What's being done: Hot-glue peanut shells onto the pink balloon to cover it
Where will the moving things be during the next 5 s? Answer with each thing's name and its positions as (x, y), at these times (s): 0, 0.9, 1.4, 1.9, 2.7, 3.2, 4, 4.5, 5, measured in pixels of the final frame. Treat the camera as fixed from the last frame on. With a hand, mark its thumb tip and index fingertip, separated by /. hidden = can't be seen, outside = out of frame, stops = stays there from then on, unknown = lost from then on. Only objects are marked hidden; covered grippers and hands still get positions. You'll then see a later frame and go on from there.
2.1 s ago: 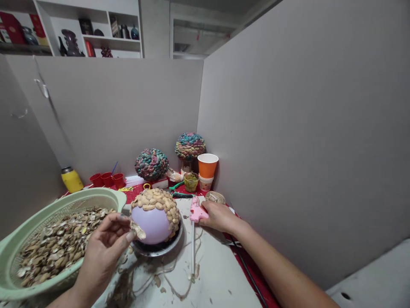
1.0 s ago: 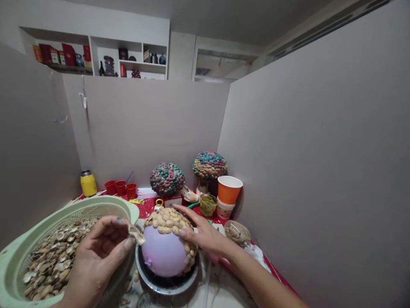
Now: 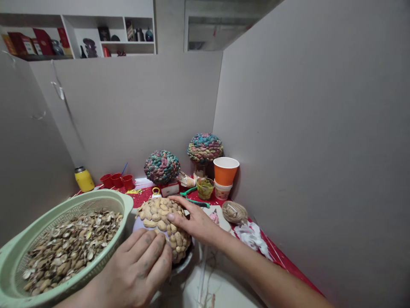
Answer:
left hand: (156, 266)/(172, 250) (156, 257)/(171, 249) (152, 247)/(163, 243) (151, 214)/(159, 204) (152, 218)/(159, 207) (154, 218)/(160, 208) (152, 218)/(159, 206) (164, 235)/(163, 205) (161, 234)/(162, 206)
right hand: (168, 216)/(167, 199) (169, 217)/(167, 199) (169, 218)/(167, 200) (171, 223)/(170, 206) (169, 241)/(160, 237) (170, 240)/(162, 238) (176, 228)/(172, 222) (177, 205)/(170, 196) (174, 207)/(168, 197)

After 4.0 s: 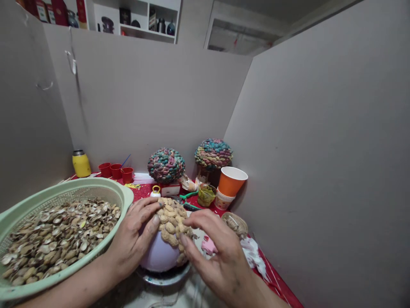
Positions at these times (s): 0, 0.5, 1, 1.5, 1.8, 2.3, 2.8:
left hand: (156, 218)/(165, 207) (166, 238)/(170, 206) stops
right hand: (186, 235)/(183, 229) (184, 208)/(175, 196) (182, 210)/(173, 197) stops

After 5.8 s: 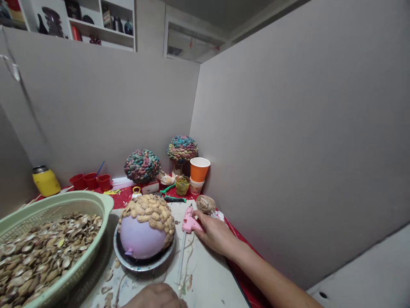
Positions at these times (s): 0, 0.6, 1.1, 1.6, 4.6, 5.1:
pink hot glue gun: (190, 221) (220, 209) (211, 207) (210, 217) hidden hidden
right hand: (196, 229)/(192, 218) (214, 214)/(208, 215) (198, 210)/(195, 218) (197, 220)/(192, 229) unknown

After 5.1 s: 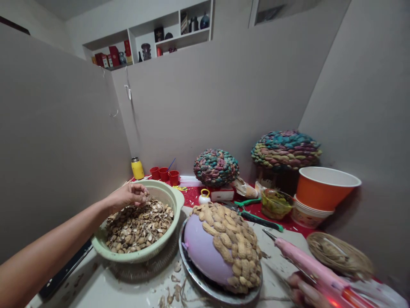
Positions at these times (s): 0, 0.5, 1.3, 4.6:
pink hot glue gun: hidden (341, 291) outside outside
peanut shell: (145, 196) (171, 223) hidden hidden
left hand: (151, 200)/(148, 196) (172, 222)/(170, 216) (231, 251)/(223, 258) (219, 252)/(242, 251)

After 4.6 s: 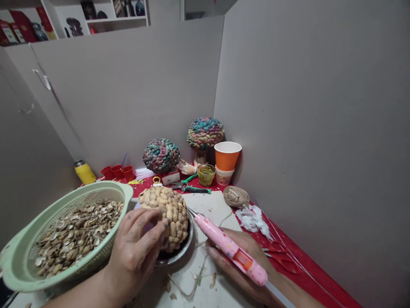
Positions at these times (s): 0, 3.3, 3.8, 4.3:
pink hot glue gun: (229, 248) hidden (223, 231) (227, 234)
left hand: (154, 232)/(167, 224) (152, 223)/(150, 212) (153, 226)/(151, 216) (151, 227)/(151, 215)

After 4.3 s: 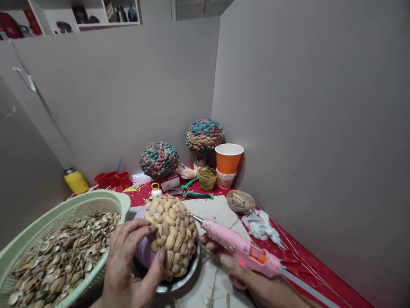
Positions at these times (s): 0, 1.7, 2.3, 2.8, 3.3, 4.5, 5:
pink hot glue gun: (240, 249) outside outside outside outside outside outside
left hand: (152, 247)/(152, 232) outside outside/(190, 303) outside outside outside (200, 305)/outside
right hand: (219, 252)/(206, 239) outside/(208, 307) outside outside outside outside outside

